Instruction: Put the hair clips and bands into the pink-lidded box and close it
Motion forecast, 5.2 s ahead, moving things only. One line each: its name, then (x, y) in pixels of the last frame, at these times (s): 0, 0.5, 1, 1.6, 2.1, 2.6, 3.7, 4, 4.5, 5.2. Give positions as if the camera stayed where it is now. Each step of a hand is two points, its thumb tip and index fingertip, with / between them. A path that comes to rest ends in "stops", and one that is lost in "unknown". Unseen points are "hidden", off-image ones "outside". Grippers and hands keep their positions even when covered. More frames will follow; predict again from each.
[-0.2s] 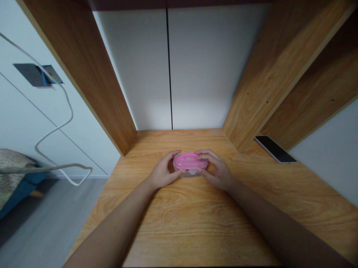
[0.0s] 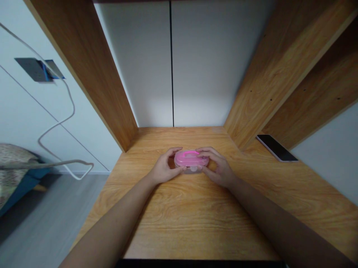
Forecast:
clear plastic box with pink handle: (191, 163) (191, 163) (191, 164) (191, 163) (191, 163) (191, 163) (191, 162) (187, 159) (178, 148) (178, 149)
pink oval tray: (191, 159) (191, 159) (190, 162) (191, 160) (191, 160) (192, 160) (195, 158) (198, 152) (190, 166) (190, 168)
bunch of gold hair clips: hidden hidden hidden hidden hidden hidden hidden (185, 161) (175, 152) (175, 153)
small black hair band: hidden hidden (203, 161) (204, 160) (204, 159) (204, 158) (209, 156) (212, 154) (202, 163) (201, 164)
small pale blue hair band: hidden hidden hidden (189, 158) (190, 157) (190, 156) (193, 153) (197, 148) (188, 162) hidden
small pink hair bands: hidden hidden hidden hidden (196, 164) (198, 163) (200, 161) (202, 157) (195, 169) hidden
left hand: (186, 170)/(182, 150) (186, 170)/(182, 150) (185, 169)/(182, 148) (185, 170)/(175, 141) (186, 171)/(180, 145) (187, 173)/(186, 151) (187, 174)/(185, 148) (185, 169)/(181, 145) (178, 157)/(168, 141) (178, 157)/(169, 141)
right hand: (199, 167)/(197, 158) (199, 167)/(197, 157) (203, 158)/(201, 148) (207, 152)/(207, 150) (204, 152)/(200, 146) (196, 167)/(195, 152) (198, 166)/(198, 150) (200, 160)/(202, 147) (194, 175)/(192, 160) (196, 176)/(190, 159)

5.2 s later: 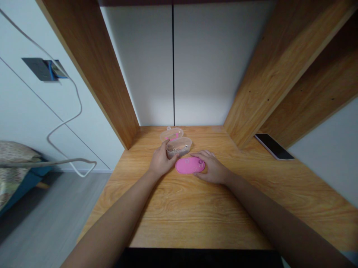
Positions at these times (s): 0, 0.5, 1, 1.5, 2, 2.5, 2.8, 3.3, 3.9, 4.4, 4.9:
clear plastic box with pink handle: (179, 147) (179, 147) (179, 147) (179, 146) (179, 147) (179, 147) (179, 146) (179, 146) (180, 146) (185, 149) (190, 153)
pink oval tray: (190, 165) (193, 159) (193, 160) (194, 161) (195, 161) (199, 154) (206, 152) (222, 143) stops
bunch of gold hair clips: (176, 150) (176, 150) (176, 150) (176, 150) (176, 150) (176, 150) (176, 149) (176, 150) (177, 149) (180, 150) (185, 152)
left hand: (179, 155)/(170, 139) (178, 155)/(170, 140) (178, 155)/(170, 140) (178, 155)/(170, 140) (177, 155)/(170, 140) (177, 155)/(170, 140) (177, 155)/(170, 141) (177, 155)/(171, 140) (178, 155)/(172, 140) (181, 159)/(178, 139) (183, 163)/(176, 138)
right hand: (196, 173)/(191, 156) (198, 167)/(193, 151) (198, 161)/(193, 153) (200, 157)/(195, 156) (201, 162)/(197, 161) (206, 153)/(204, 150) (213, 148)/(207, 149) (213, 148)/(220, 140) (212, 149)/(212, 141) (207, 152)/(203, 145) (202, 157)/(202, 139)

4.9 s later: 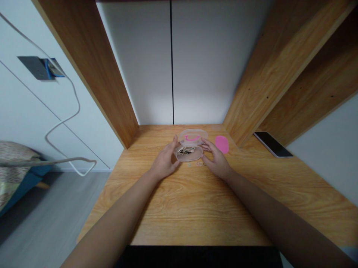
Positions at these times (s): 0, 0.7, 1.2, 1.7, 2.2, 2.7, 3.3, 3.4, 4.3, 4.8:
black hair clips: (184, 153) hidden hidden hidden hidden (195, 165) stops
bunch of gold hair clips: (184, 150) (185, 155) (186, 158) (188, 164) (190, 170) (193, 177) stops
long metal hair clip: (190, 150) hidden hidden hidden hidden (203, 174) stops
left hand: (182, 161)/(175, 136) (183, 165)/(181, 143) (184, 167)/(186, 147) (184, 168)/(187, 148) (185, 169)/(189, 151) (186, 168)/(189, 150) (185, 164)/(186, 145) (185, 163)/(185, 145) (178, 155)/(178, 150) (177, 155)/(176, 152)
right hand: (201, 155)/(201, 138) (206, 151)/(201, 144) (208, 150)/(204, 148) (212, 152)/(208, 153) (215, 154)/(210, 156) (215, 155)/(211, 157) (207, 153)/(206, 141) (206, 153)/(206, 139) (203, 154)/(197, 149) (196, 168)/(192, 166)

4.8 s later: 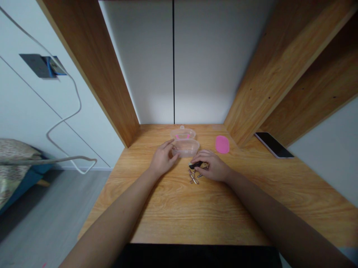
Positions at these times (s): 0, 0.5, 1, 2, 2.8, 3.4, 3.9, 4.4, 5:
black hair clips: (196, 165) (195, 160) (197, 158) (198, 157) (197, 159) (196, 159) (196, 150) (196, 149) (195, 155)
left hand: (177, 154)/(177, 151) (177, 154)/(177, 151) (177, 154)/(177, 151) (178, 154)/(177, 151) (177, 154)/(176, 151) (177, 154)/(177, 151) (179, 156)/(179, 152) (181, 158)/(182, 154) (181, 159)/(182, 155)
right hand: (196, 167)/(192, 165) (197, 161)/(191, 158) (196, 160)/(194, 159) (198, 157)/(193, 156) (201, 154)/(196, 153) (198, 160)/(198, 159) (201, 152)/(202, 152) (205, 150)/(201, 149) (203, 151)/(198, 149)

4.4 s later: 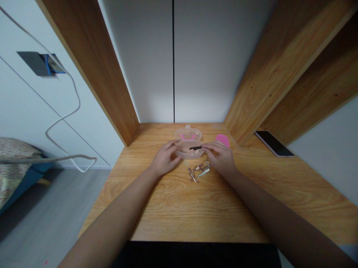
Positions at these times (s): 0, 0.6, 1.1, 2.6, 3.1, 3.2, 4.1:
black hair clips: (196, 147) (195, 153) (189, 151) stops
bunch of gold hair clips: (193, 175) (193, 175) (193, 175) (195, 169) stops
right hand: (205, 148)/(201, 148) (203, 149)/(198, 147) (198, 163)/(196, 163) (198, 167)/(193, 171) (198, 170)/(192, 168) (198, 173)/(192, 168) (195, 170)/(192, 168)

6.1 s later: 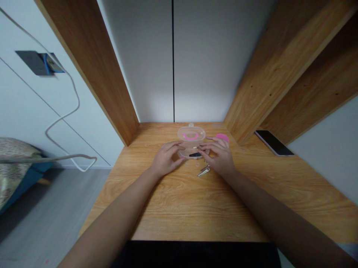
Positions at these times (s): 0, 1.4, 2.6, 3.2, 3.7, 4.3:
long metal hair clip: (205, 168) (205, 168) (203, 169) (201, 167) (193, 168) (192, 168)
left hand: (185, 159)/(184, 150) (179, 154)/(179, 148) unknown
right hand: (201, 151)/(201, 150) (207, 147)/(202, 154) (204, 155)/(195, 157) (201, 153)/(198, 160) (197, 172)/(192, 165) (199, 161)/(196, 161)

